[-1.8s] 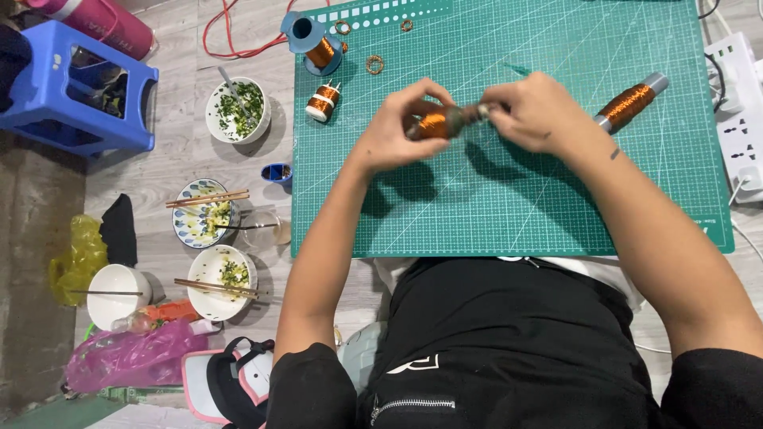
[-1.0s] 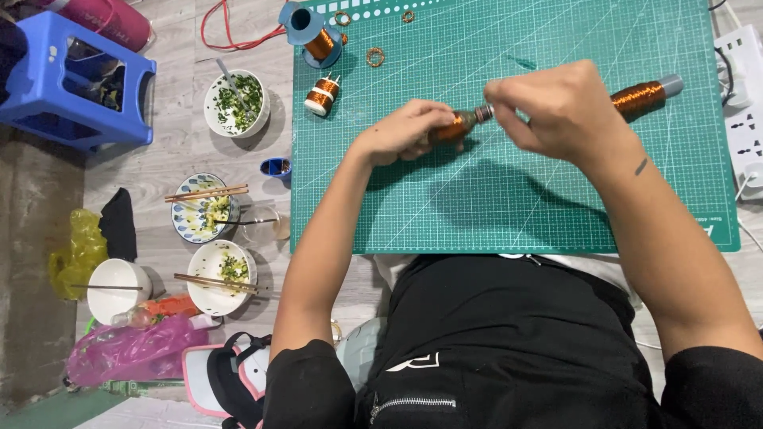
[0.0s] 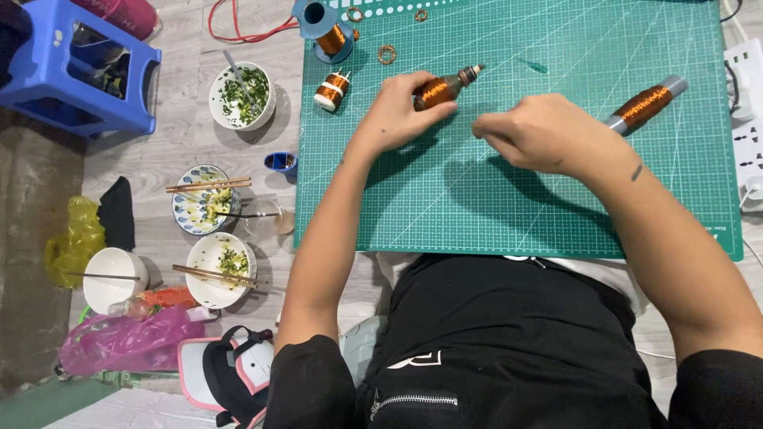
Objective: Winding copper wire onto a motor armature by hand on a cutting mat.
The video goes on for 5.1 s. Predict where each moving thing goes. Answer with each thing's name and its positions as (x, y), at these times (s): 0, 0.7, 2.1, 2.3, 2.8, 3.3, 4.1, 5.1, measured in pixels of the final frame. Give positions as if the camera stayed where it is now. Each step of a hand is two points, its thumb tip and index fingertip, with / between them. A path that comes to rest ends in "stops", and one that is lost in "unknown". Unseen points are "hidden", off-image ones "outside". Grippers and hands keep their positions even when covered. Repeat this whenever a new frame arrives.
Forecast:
copper-wound motor armature: (442, 89) (423, 80) (478, 119) (488, 134) (487, 137) (440, 80) (492, 130) (458, 100)
grey tube spool of copper wire: (645, 106) (638, 107) (644, 105) (650, 99) (650, 99) (631, 110) (628, 115) (633, 106)
left hand: (454, 107)/(441, 90) (442, 105)/(437, 58) (458, 132)/(479, 96) (467, 144)/(489, 110) (468, 150)/(495, 113) (444, 97)/(443, 57) (471, 137)/(493, 108) (446, 115)/(465, 71)
right hand: (495, 134)/(486, 130) (500, 124)/(474, 120) (518, 85)/(506, 80) (531, 49)/(519, 55) (521, 42)/(510, 53) (492, 140)/(455, 124) (510, 54)/(501, 58) (509, 132)/(497, 126)

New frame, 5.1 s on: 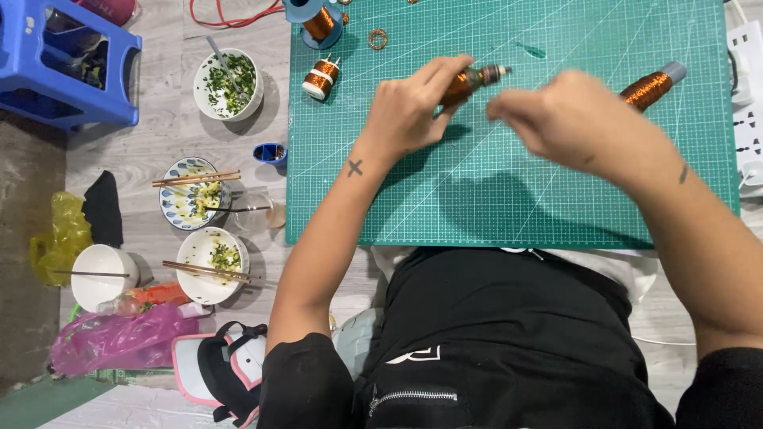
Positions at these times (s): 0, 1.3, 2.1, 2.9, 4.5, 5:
copper-wound motor armature: (460, 86) (479, 115) (463, 76) (494, 61) (496, 57) (502, 53)
left hand: (447, 102)/(468, 54) (458, 135)/(490, 92) (481, 96)/(487, 44) (504, 87)/(509, 45) (514, 74)/(515, 36) (511, 76)/(512, 36)
right hand: (514, 119)/(501, 113) (526, 67)/(512, 70) (523, 89)/(495, 87) (355, 217)/(354, 194) (657, 345)/(640, 347) unknown

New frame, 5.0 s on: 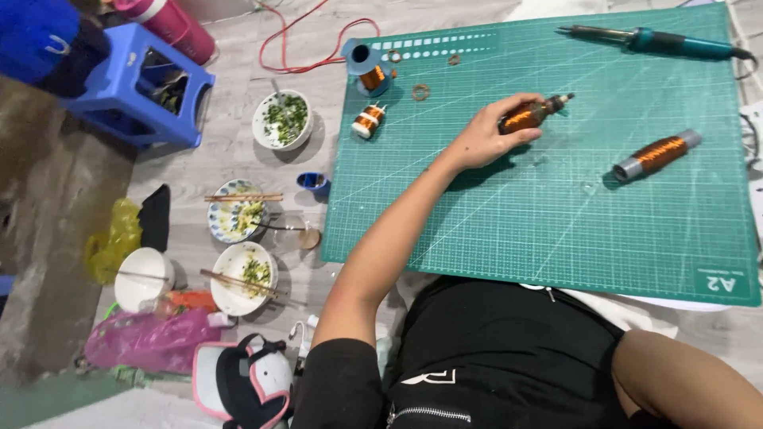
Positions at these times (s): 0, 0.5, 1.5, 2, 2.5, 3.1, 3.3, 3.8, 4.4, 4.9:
copper-wound motor armature: (528, 116) (524, 116) (481, 96) (489, 118) (505, 151) (506, 143) (502, 137) (507, 128) (471, 100) (487, 129)
left hand: (535, 135)/(538, 103) (541, 129)/(544, 93) (500, 111)/(500, 74) (492, 135)/(495, 98) (503, 169)/(515, 130) (503, 159)/(512, 130) (503, 159)/(517, 117) (526, 168)/(529, 109) (490, 114)/(479, 88) (491, 134)/(485, 118)

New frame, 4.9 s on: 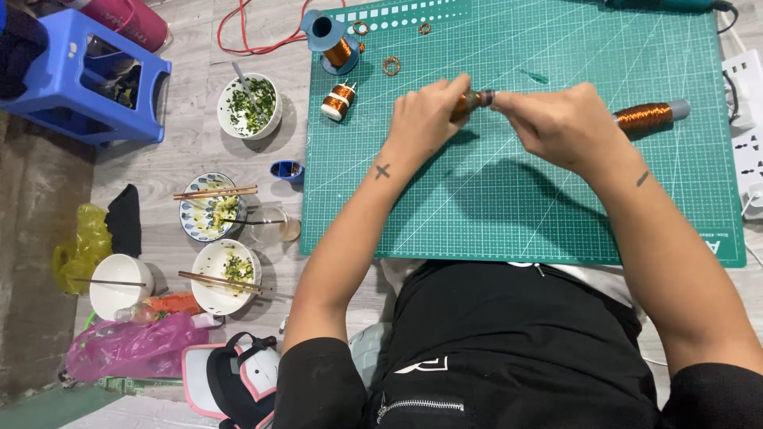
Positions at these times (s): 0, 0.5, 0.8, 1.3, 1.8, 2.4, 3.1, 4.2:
copper-wound motor armature: (463, 105) (478, 114) (458, 103) (464, 101) (476, 121) (471, 109) (463, 107) (458, 107)
left hand: (467, 109)/(460, 93) (478, 115)/(479, 95) (459, 105)/(453, 92) (464, 109)/(463, 93) (480, 125)/(483, 106) (470, 118)/(471, 100) (458, 114)/(457, 99) (454, 116)/(454, 98)
right hand: (514, 104)/(499, 100) (514, 114)/(505, 114) (500, 134)/(489, 133) (505, 139)/(491, 140) (513, 120)/(507, 120) (508, 128)/(494, 130) (495, 148)/(484, 151) (492, 136)/(484, 136)

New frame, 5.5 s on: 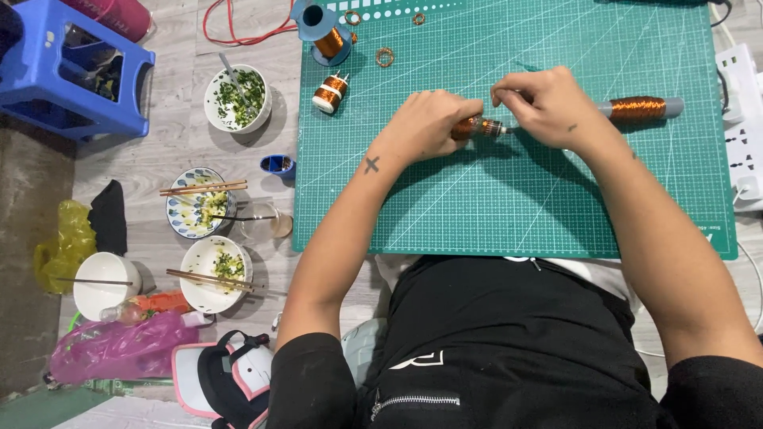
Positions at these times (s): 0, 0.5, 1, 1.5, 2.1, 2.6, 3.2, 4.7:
copper-wound motor armature: (470, 126) (473, 120) (462, 112) (463, 106) (467, 108) (482, 115) (481, 122) (461, 102)
left hand: (461, 133)/(462, 119) (462, 127)/(465, 110) (455, 118)/(454, 107) (458, 114)/(458, 101) (459, 115)/(460, 103) (477, 117)/(477, 102) (478, 122)/(481, 110) (459, 121)/(456, 99)
right hand: (504, 98)/(495, 99) (505, 94)/(496, 99) (501, 113)/(488, 119) (505, 138)/(495, 144) (506, 139)/(498, 149) (516, 112)/(507, 119) (520, 111)/(507, 108) (496, 135)/(486, 139)

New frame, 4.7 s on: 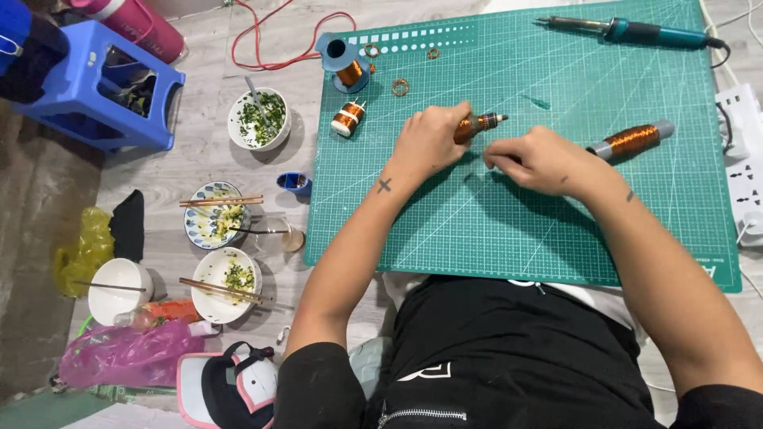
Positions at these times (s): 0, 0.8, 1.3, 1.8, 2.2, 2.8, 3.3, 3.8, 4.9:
copper-wound motor armature: (467, 126) (481, 146) (474, 130) (485, 131) (488, 149) (485, 143) (494, 150) (480, 137) (474, 120)
grey tube spool of copper wire: (632, 141) (630, 139) (630, 139) (635, 135) (631, 134) (627, 133) (626, 125) (620, 150) hidden
left hand: (465, 143)/(463, 123) (470, 148)/(470, 133) (467, 137)/(468, 122) (479, 138)/(481, 123) (486, 153)/(485, 139) (484, 145)/(482, 134) (480, 151)/(486, 135) (472, 137)/(466, 127) (486, 138)/(491, 106)
right hand: (501, 158)/(492, 162) (514, 131)/(503, 135) (502, 166)/(481, 166) (517, 159)/(505, 165) (515, 130)/(506, 134) (523, 138)/(508, 136) (521, 125)/(513, 127) (512, 143)/(503, 149) (516, 137)/(497, 133)

